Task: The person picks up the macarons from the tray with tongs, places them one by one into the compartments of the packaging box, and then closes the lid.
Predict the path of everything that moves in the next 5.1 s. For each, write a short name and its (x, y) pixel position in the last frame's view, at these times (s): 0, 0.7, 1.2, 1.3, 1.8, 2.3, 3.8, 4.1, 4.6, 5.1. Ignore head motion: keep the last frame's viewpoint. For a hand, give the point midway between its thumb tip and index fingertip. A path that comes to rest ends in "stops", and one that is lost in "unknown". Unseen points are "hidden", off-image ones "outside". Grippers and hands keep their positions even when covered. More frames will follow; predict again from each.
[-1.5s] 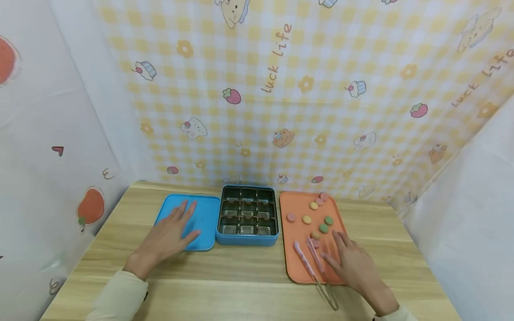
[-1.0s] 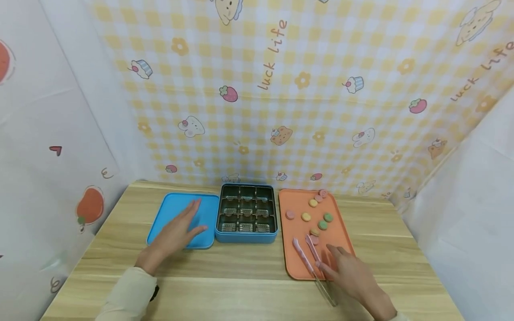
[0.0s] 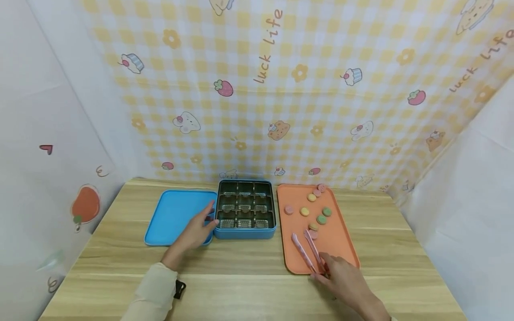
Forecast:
pink-tipped tongs: (311, 255) (309, 247) (301, 228) (300, 227) (298, 222) (299, 223) (277, 195) (266, 194) (246, 195) (240, 195)
pink macaron: (289, 210) (289, 210) (289, 210) (289, 210) (288, 209) (288, 209) (268, 183) (257, 183) (237, 184) (231, 187)
right hand: (313, 271) (315, 260) (304, 241) (302, 239) (300, 235) (301, 237) (280, 207) (268, 207) (250, 208) (242, 208)

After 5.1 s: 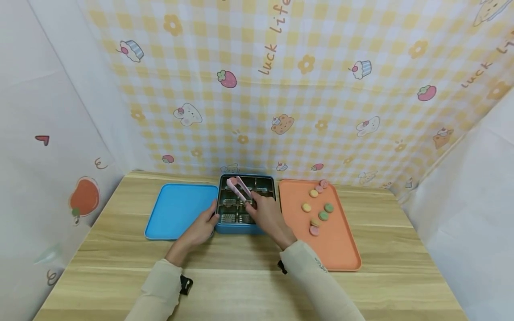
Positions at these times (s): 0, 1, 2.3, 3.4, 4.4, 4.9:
pink-tipped tongs: (242, 191) (241, 192) (282, 188) (317, 192) (329, 193) (328, 193)
right hand: (244, 203) (243, 203) (282, 199) (319, 206) (331, 202) (331, 204)

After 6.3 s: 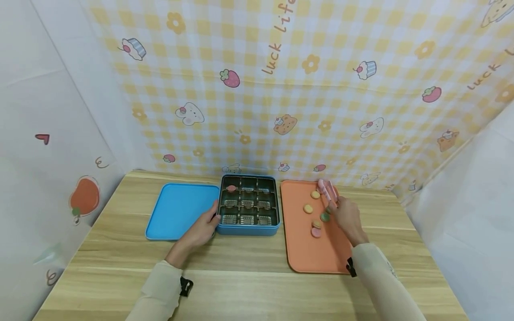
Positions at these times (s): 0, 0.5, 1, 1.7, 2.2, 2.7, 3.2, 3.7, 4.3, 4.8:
pink-tipped tongs: (328, 193) (320, 190) (309, 188) (292, 186) (282, 188) (272, 190) (266, 191) (261, 193) stops
pink macaron: (323, 183) (314, 180) (303, 177) (285, 175) (274, 177) (264, 180) (258, 181) (253, 183) (252, 184) (248, 189)
right hand: (331, 207) (324, 206) (313, 204) (294, 198) (284, 201) (275, 203) (269, 205) (265, 207) stops

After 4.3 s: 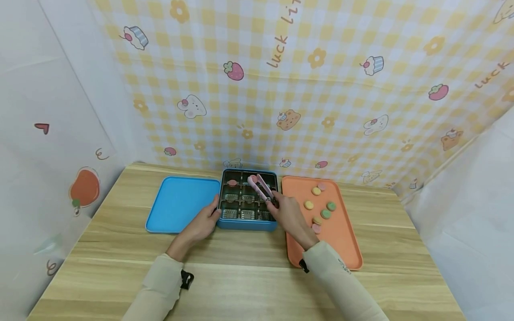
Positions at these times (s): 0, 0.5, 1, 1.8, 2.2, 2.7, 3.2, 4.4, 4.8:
pink-tipped tongs: (262, 189) (262, 189) (267, 190) (295, 187) (311, 190) (321, 195) (323, 199) (317, 193) (307, 191)
yellow macaron: (316, 191) (316, 191) (316, 191) (316, 191) (316, 191) (316, 191) (316, 191) (310, 182) (300, 179)
right hand: (264, 202) (265, 203) (269, 202) (297, 198) (313, 203) (325, 212) (326, 215) (322, 211) (309, 206)

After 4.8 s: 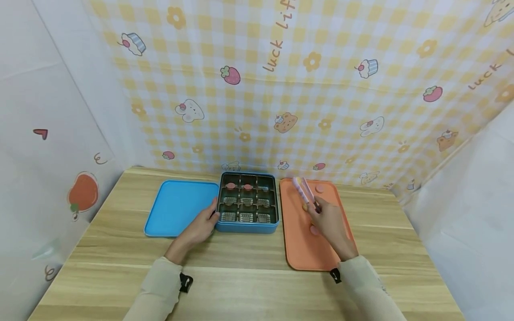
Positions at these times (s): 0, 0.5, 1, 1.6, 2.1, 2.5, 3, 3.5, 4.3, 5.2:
pink-tipped tongs: (305, 193) (290, 192) (279, 192) (274, 194) (274, 194) (274, 194) (274, 194) (284, 193) (308, 204) (317, 216)
yellow macaron: (298, 181) (282, 181) (271, 181) (266, 184) (266, 183) (266, 183) (263, 188) stops
right hand: (307, 207) (292, 207) (283, 206) (278, 204) (278, 207) (278, 205) (279, 205) (287, 208) (314, 221) (323, 232)

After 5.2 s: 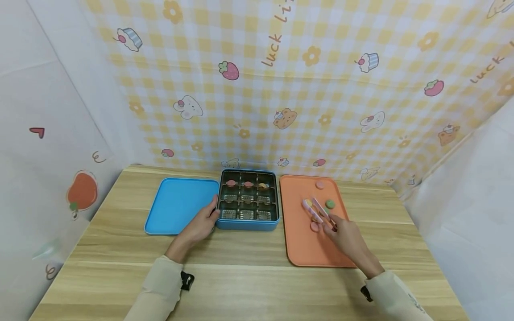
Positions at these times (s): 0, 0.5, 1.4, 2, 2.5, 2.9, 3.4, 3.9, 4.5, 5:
pink-tipped tongs: (317, 213) (317, 212) (312, 209) (302, 205) (288, 202) (279, 203) (275, 205) (275, 204) (277, 202) (297, 194)
yellow macaron: (308, 203) (307, 203) (302, 198) (291, 193) (277, 190) (269, 192) (265, 195) (265, 194) (264, 201) (264, 201)
right hand: (323, 229) (323, 229) (315, 222) (306, 218) (293, 217) (285, 217) (281, 218) (281, 219) (283, 217) (301, 207)

